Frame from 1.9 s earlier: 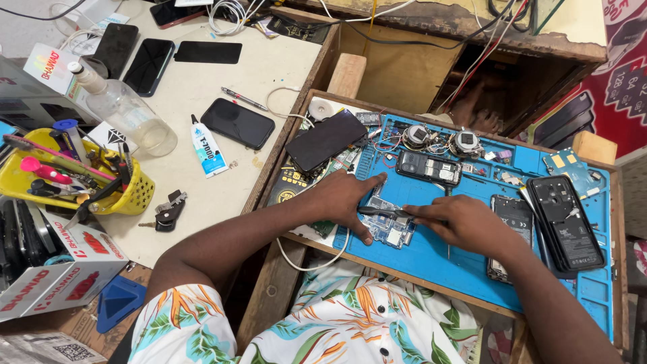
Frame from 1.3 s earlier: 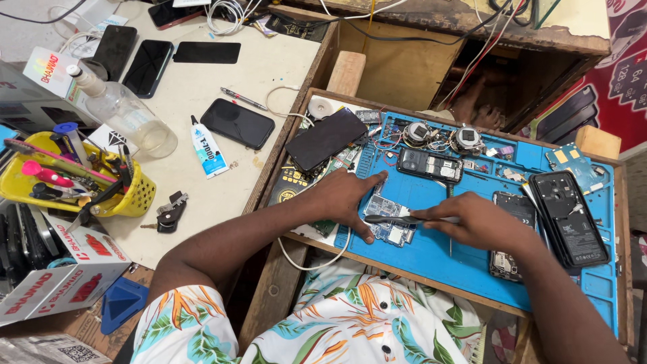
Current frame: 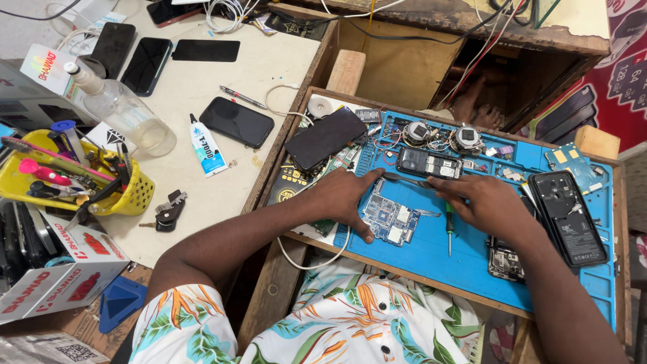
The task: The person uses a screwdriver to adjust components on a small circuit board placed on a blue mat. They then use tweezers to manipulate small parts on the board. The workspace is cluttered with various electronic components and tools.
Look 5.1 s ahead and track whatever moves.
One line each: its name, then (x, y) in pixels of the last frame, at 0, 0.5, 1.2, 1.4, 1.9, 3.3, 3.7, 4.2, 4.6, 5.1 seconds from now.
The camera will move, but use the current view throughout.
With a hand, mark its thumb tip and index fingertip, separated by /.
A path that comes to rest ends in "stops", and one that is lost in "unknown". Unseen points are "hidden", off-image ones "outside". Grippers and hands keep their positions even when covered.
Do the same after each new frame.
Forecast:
grey toothbrush: (425, 185) (414, 203) (418, 191) (421, 189) (416, 210) (438, 222) (426, 225) (446, 211) (452, 204) (420, 220)
right hand: (444, 201)/(428, 181) (430, 214)/(411, 198) (439, 207)/(417, 186) (441, 204)/(418, 185) (433, 219)/(416, 203) (449, 226)/(440, 216) (446, 229)/(434, 218) (458, 219)/(451, 209) (463, 210)/(462, 203) (441, 224)/(431, 213)

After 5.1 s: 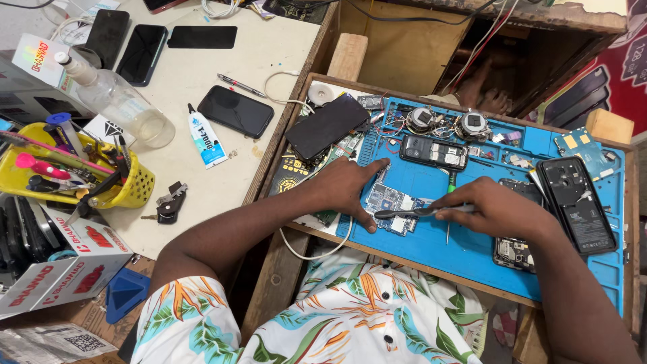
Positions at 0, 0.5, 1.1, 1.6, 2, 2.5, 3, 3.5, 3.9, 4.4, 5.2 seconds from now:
grey toothbrush: (424, 212) (431, 200) (424, 210) (429, 197) (424, 200) (415, 212) (426, 209) (419, 199) (414, 208) (419, 213) (420, 213)
right hand: (445, 217)/(435, 206) (446, 209)/(439, 199) (441, 219)/(432, 207) (444, 207)/(434, 196) (442, 209)/(435, 196) (434, 220)/(424, 208) (437, 220)/(430, 207) (435, 209)/(428, 197) (430, 215)/(420, 201) (435, 221)/(422, 207) (434, 222)/(424, 209)

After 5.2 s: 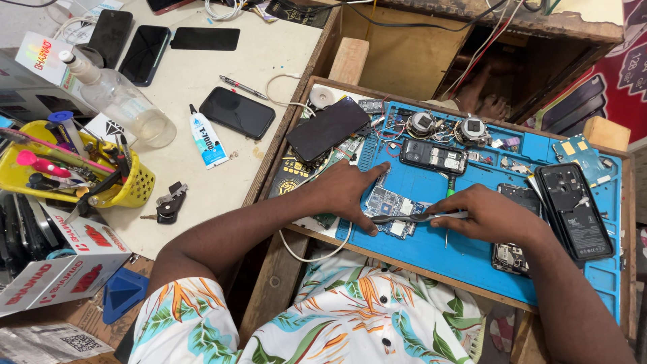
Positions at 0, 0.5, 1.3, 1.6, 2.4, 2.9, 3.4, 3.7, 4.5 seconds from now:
grey toothbrush: (421, 217) (421, 217) (423, 204) (439, 217) (423, 185) (435, 227) (443, 210) (441, 210) (439, 220)
right hand: (434, 227)/(424, 214) (436, 225)/(427, 212) (441, 215)/(434, 203) (450, 226)/(441, 213) (435, 201)/(429, 187) (446, 235)/(435, 221) (454, 219)/(446, 209) (456, 218)/(447, 206) (453, 228)/(448, 217)

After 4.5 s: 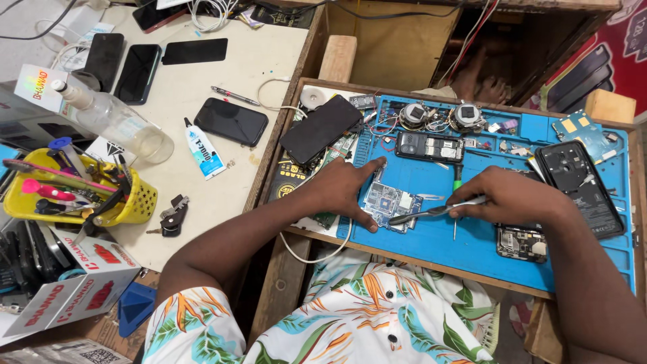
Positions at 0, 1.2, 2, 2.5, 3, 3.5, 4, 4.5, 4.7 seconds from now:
grey toothbrush: (438, 210) (425, 200) (422, 216) (426, 200) (427, 200) (428, 193) (420, 205) (429, 201) (415, 205)
right hand: (453, 217)/(447, 206) (454, 222)/(427, 202) (450, 227)/(428, 218) (455, 217)/(435, 205) (455, 219)/(431, 204) (462, 216)/(436, 199) (457, 224)/(428, 209) (455, 222)/(426, 203) (446, 225)/(417, 206)

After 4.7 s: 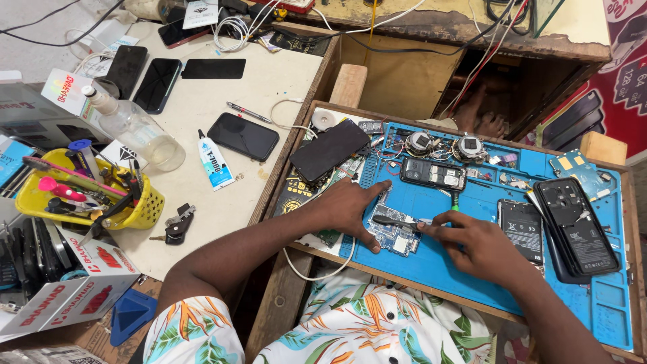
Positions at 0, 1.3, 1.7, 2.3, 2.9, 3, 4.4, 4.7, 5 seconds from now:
grey toothbrush: (421, 227) (424, 229) (420, 228) (422, 221) (418, 235) (422, 221) (410, 237) (412, 220) (420, 213)
right hand: (450, 249)/(422, 228) (459, 250)/(434, 234) (454, 250)/(423, 228) (456, 248)/(420, 219) (450, 254)/(414, 230) (457, 250)/(421, 219) (442, 255)/(405, 234) (441, 243)/(408, 218) (449, 245)/(417, 211)

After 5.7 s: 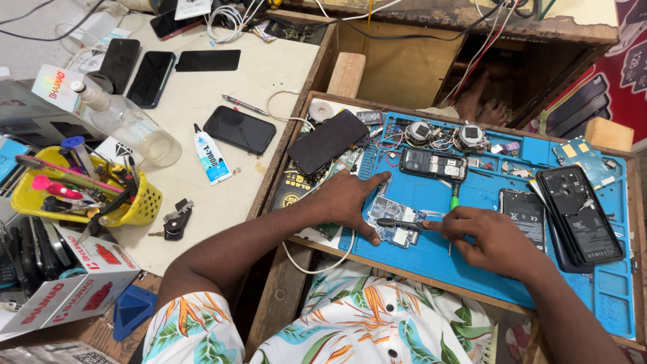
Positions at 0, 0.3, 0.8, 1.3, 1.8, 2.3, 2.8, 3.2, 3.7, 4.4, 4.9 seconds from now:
grey toothbrush: (425, 225) (412, 221) (417, 224) (418, 227) (423, 234) (431, 239) (446, 227) (451, 228) (441, 218) stops
green-handled screwdriver: (452, 216) (452, 216) (442, 213) (453, 213) (439, 213) (445, 215) stops
right hand: (460, 245)/(425, 226) (445, 241)/(411, 220) (448, 246)/(413, 223) (456, 251)/(416, 225) (457, 253)/(420, 235) (460, 257)/(436, 244) (476, 246)/(454, 235) (478, 245)/(453, 231) (473, 245)/(443, 217) (468, 245)/(433, 217) (466, 244)/(440, 225)

